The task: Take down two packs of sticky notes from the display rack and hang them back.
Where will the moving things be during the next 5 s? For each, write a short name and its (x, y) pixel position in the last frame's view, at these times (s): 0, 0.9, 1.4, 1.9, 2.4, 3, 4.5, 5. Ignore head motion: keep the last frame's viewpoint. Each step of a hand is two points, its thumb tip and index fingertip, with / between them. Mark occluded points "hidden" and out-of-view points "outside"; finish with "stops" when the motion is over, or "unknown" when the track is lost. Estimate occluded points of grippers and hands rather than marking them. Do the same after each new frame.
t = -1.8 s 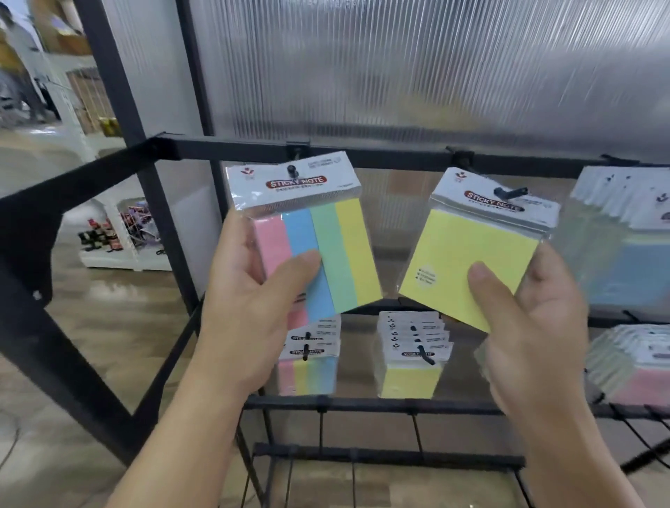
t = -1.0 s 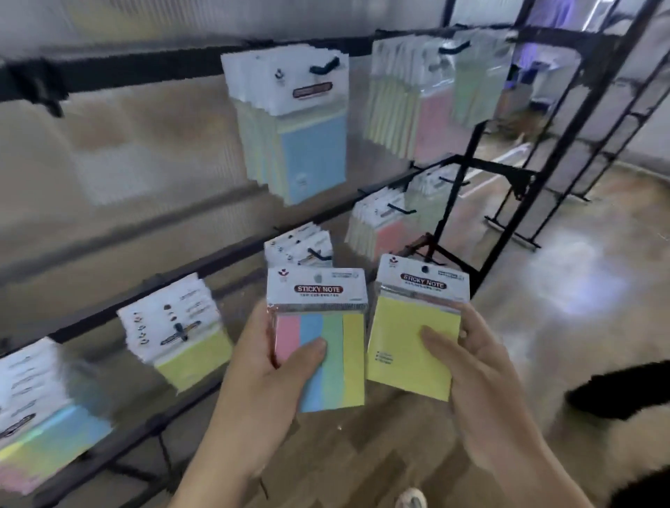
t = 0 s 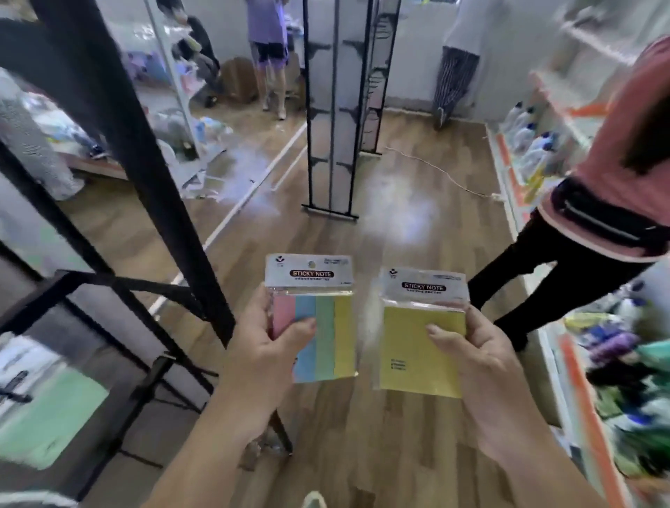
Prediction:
multicolor striped sticky note pack: (312, 318) (406, 119) (386, 67) (401, 31) (403, 1) outside outside outside
yellow sticky note pack: (423, 333) (461, 127) (427, 74) (426, 43) (419, 16) outside outside outside
left hand: (314, 322)/(316, 285) (406, 119)/(402, 108) (387, 65)/(379, 55) (400, 32)/(401, 19) (401, 1)/outside outside outside (385, 5)/outside
right hand: (425, 330)/(417, 302) (464, 124)/(462, 115) (429, 72)/(432, 62) (426, 42)/(429, 30) (420, 19)/(420, 3) outside outside (390, 2)/outside

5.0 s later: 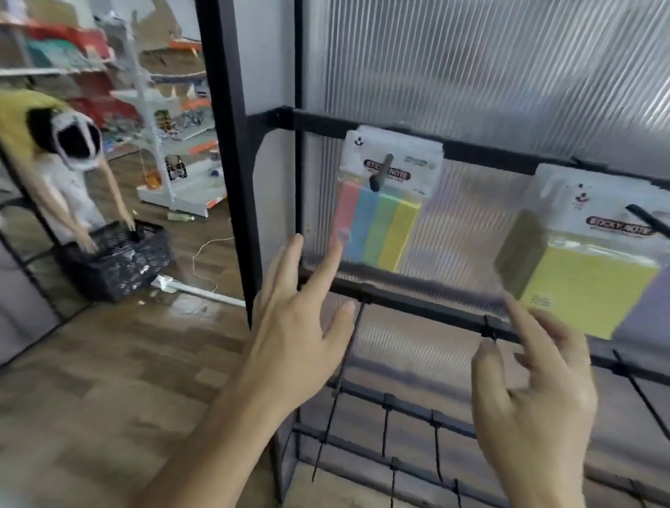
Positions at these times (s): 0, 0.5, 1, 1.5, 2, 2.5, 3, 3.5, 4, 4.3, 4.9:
left hand: (352, 296)/(341, 231) (105, 491)/(88, 438) outside outside outside outside outside outside outside outside outside
right hand: (484, 335)/(498, 290) (169, 467)/(141, 405) outside outside outside outside outside outside outside outside outside

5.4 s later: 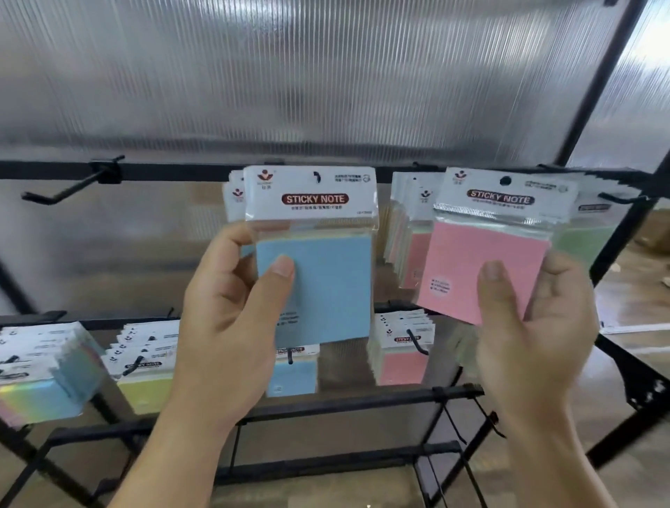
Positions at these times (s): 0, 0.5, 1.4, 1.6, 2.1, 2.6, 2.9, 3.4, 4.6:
blue sticky note pack: (313, 258) (509, 380) outside outside outside outside outside outside outside
pink sticky note pack: (490, 251) (623, 421) outside outside outside outside outside outside outside
left hand: (293, 262)/(295, 231) (485, 362)/(502, 356) outside outside outside outside outside outside outside
right hand: (490, 260)/(519, 256) (622, 433)/(650, 413) outside outside outside outside outside outside outside

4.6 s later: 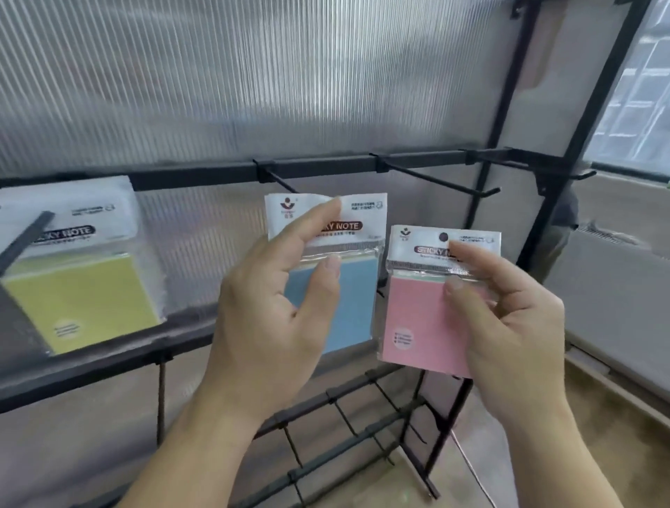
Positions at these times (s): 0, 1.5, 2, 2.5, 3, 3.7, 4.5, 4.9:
blue sticky note pack: (330, 272) (351, 269) (299, 219) (288, 212) (300, 219) hidden hidden hidden
pink sticky note pack: (438, 302) (484, 239) (408, 205) (396, 197) (403, 207) hidden hidden hidden
left hand: (331, 257)/(338, 199) (327, 250)/(332, 193) (280, 229)/(266, 172) (274, 236)/(252, 179) (310, 412)/(267, 367) outside unknown
right hand: (450, 280)/(451, 245) (468, 228)/(469, 187) (406, 204)/(402, 170) (397, 209)/(396, 169) (361, 338)/(342, 308) outside unknown

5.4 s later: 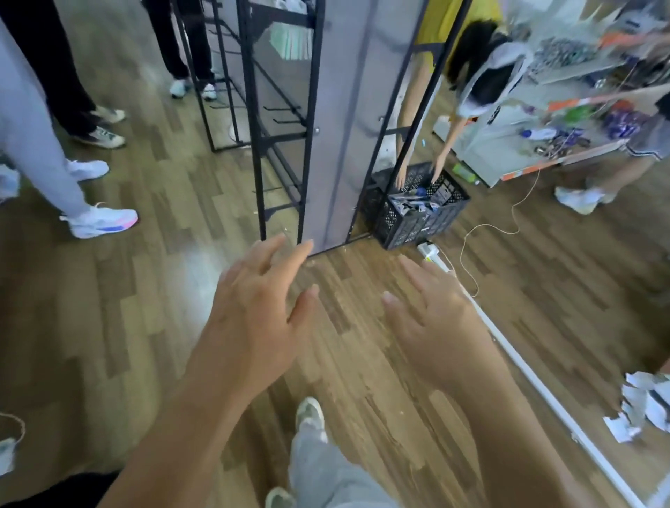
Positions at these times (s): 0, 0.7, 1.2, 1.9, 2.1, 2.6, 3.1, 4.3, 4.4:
blue sticky note pack: hidden hidden outside outside outside outside outside outside (170, 12)
pink sticky note pack: hidden hidden outside outside outside outside outside (139, 1) (136, 24)
left hand: (313, 286)/(308, 244) (201, 50)/(202, 39) outside outside outside outside outside outside (176, 12)/outside
right hand: (385, 291)/(400, 250) (239, 65)/(251, 52) outside outside outside outside outside (140, 10)/outside (136, 34)/(138, 10)

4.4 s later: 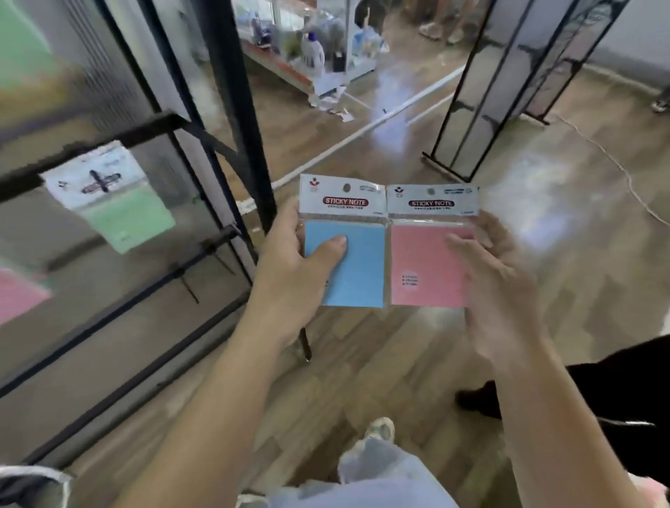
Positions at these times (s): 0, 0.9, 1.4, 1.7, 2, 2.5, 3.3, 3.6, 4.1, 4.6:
blue sticky note pack: (343, 242) (536, 49) outside outside outside outside outside outside outside outside
pink sticky note pack: (431, 246) (591, 70) (652, 22) outside outside outside outside outside outside outside
left hand: (338, 233)/(334, 201) (533, 50)/(536, 31) (606, 2)/outside outside outside outside outside outside outside outside
right hand: (449, 237)/(452, 206) (604, 68)/(615, 49) (662, 22)/outside outside outside outside outside outside outside outside

